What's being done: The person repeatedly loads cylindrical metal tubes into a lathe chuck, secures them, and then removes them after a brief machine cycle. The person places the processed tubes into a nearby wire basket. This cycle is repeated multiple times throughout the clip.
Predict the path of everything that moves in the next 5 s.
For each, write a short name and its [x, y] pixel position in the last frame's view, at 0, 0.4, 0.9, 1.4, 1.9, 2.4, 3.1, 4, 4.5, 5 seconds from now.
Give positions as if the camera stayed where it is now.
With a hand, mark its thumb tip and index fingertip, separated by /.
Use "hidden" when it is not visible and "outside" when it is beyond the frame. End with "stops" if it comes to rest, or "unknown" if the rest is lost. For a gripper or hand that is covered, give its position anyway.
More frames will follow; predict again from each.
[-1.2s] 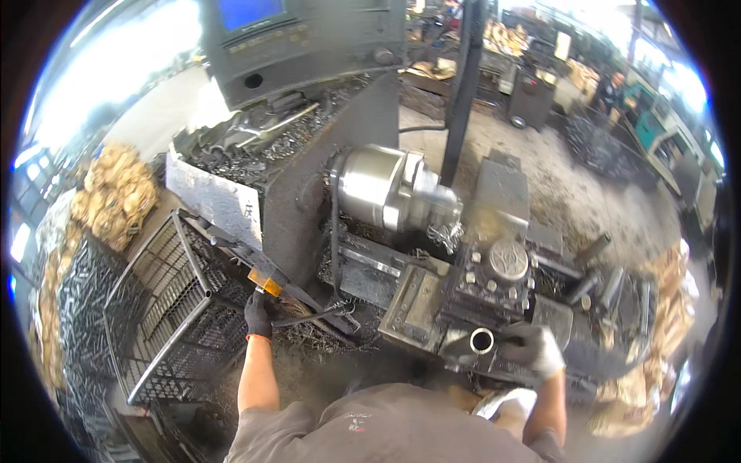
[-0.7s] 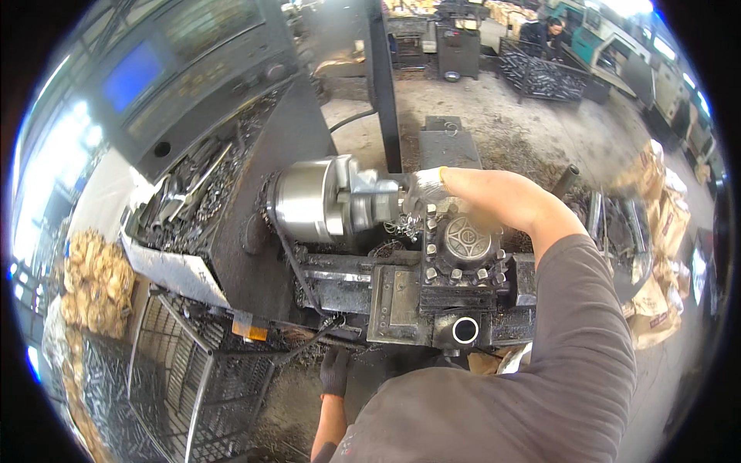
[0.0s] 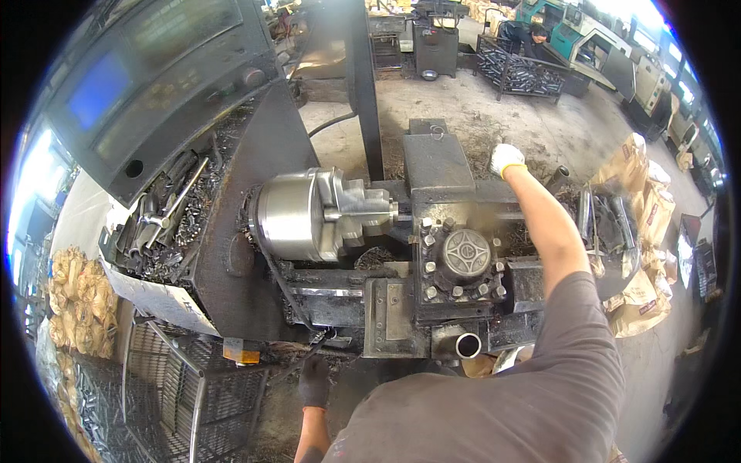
steel tube: [391, 210] [444, 215] [517, 225] [585, 236] [587, 221] [587, 221] [587, 221] [587, 221] hidden hidden
steel tube: [463, 346] [463, 346] [463, 346] [463, 346] [463, 346] [420, 174] [381, 199] [390, 209] hidden hidden
left hand: [322, 363]/[319, 360] [394, 243]/[396, 214] [410, 206]/[405, 191] [379, 229]/[378, 195] [311, 219]/[308, 176] [294, 337]/[297, 329] [244, 360]/[245, 359] [263, 160]/[224, 128] outside outside
right hand: [489, 161]/[490, 162] [411, 221]/[388, 201] [441, 217]/[440, 211] [568, 275]/[575, 265] [505, 353]/[509, 322] [463, 181]/[460, 170] [399, 213]/[384, 180] [464, 332]/[457, 318] [350, 403]/[340, 403] [347, 375]/[346, 375]

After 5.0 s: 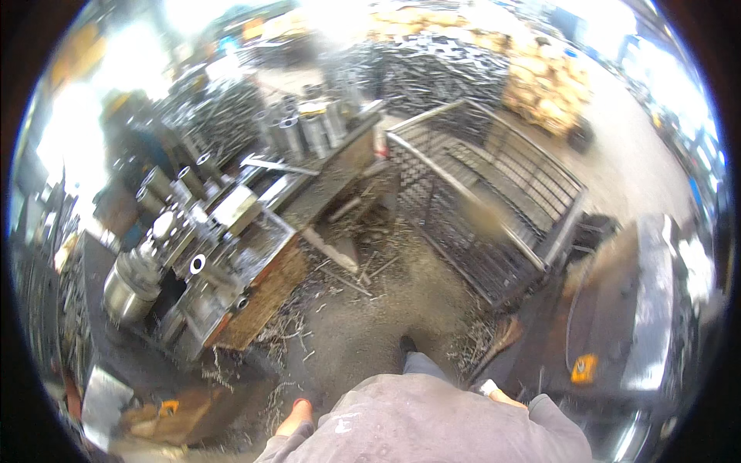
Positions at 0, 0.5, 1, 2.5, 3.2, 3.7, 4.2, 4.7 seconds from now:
steel tube: hidden hidden hidden [161, 251] [165, 250] [188, 241] [187, 226] [187, 226]
left hand: [317, 386]/[313, 387] [327, 369]/[320, 373] [255, 387]/[259, 389] [272, 412]/[270, 411] [209, 378]/[211, 377] [162, 358]/[157, 359] [197, 268]/[194, 264] [183, 301]/[180, 295]
right hand: [470, 395]/[469, 392] [457, 305]/[455, 311] [409, 292]/[410, 297] [155, 201]/[154, 205] [177, 258]/[179, 253] [214, 224]/[211, 229] [212, 196]/[218, 191] [207, 284]/[200, 274]

